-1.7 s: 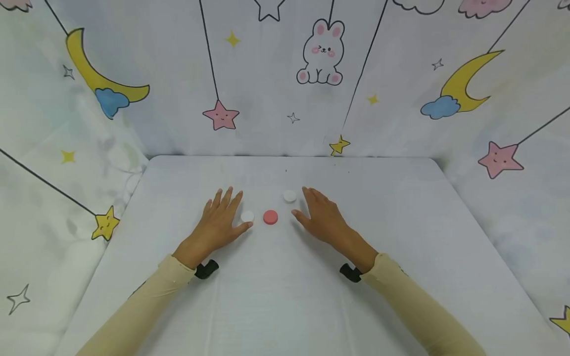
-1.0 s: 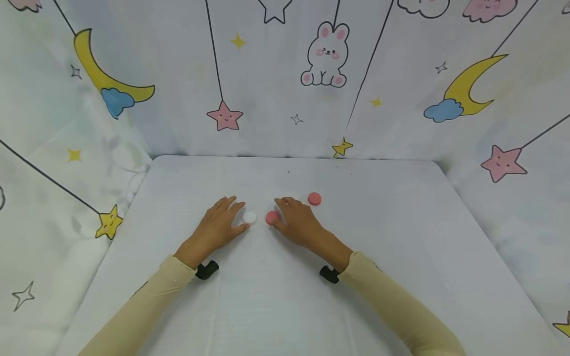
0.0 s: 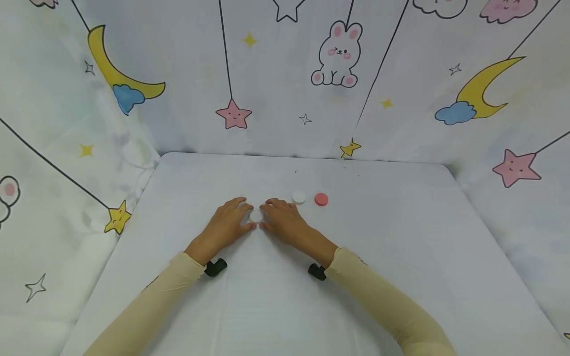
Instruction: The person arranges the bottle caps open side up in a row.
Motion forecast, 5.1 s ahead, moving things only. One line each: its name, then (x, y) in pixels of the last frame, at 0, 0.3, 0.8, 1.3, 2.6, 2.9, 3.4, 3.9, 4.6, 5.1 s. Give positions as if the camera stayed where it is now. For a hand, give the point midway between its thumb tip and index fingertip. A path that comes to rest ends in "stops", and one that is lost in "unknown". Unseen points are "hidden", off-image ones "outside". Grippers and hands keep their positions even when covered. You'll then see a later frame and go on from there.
left hand: (254, 218) (254, 217) (254, 219) (254, 218) (256, 212) (255, 213) (256, 218) (256, 219) (267, 219) (279, 220)
right hand: (261, 217) (260, 217) (260, 219) (260, 217) (257, 207) (259, 210) (260, 214) (259, 216) (278, 213) (285, 219)

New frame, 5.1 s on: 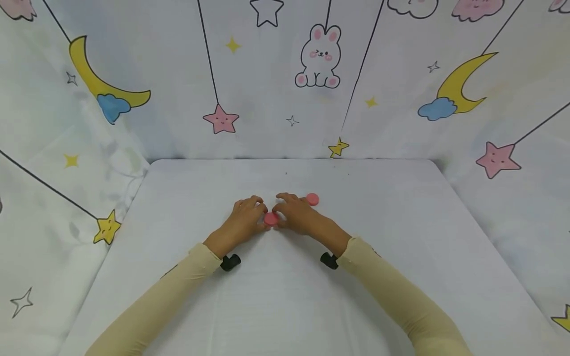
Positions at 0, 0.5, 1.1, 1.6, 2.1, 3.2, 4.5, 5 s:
left hand: (269, 222) (269, 222) (267, 218) (271, 212) (272, 212) (272, 221) (267, 202) (286, 199)
right hand: (276, 220) (273, 220) (274, 215) (273, 211) (272, 206) (276, 217) (289, 206) (292, 201)

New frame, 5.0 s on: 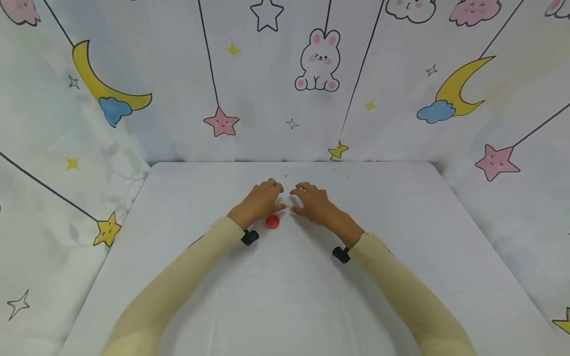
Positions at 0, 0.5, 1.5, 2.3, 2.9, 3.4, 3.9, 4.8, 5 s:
white bottle cap: (291, 200) (291, 200) (291, 201) (292, 198) (293, 199) (294, 206) (298, 215) (296, 221) (296, 221)
left hand: (285, 201) (290, 202) (291, 204) (292, 202) (296, 203) (295, 211) (298, 218) (295, 225) (296, 225)
right hand: (292, 203) (294, 202) (292, 202) (297, 201) (296, 199) (298, 205) (303, 217) (301, 222) (301, 222)

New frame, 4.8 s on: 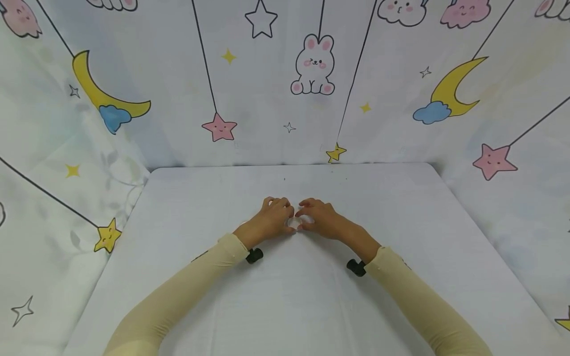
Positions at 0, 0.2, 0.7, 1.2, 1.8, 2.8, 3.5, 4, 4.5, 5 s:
red bottle cap: (309, 205) (309, 205) (309, 205) (309, 205) (312, 204) (312, 203) (315, 200) (316, 205) (316, 213) (318, 221)
left hand: (294, 227) (294, 227) (297, 220) (306, 206) (310, 206) (311, 206) (316, 205) (317, 208) (316, 215) (319, 223)
right hand: (299, 224) (299, 224) (304, 216) (314, 204) (318, 205) (315, 205) (319, 206) (320, 208) (320, 212) (322, 223)

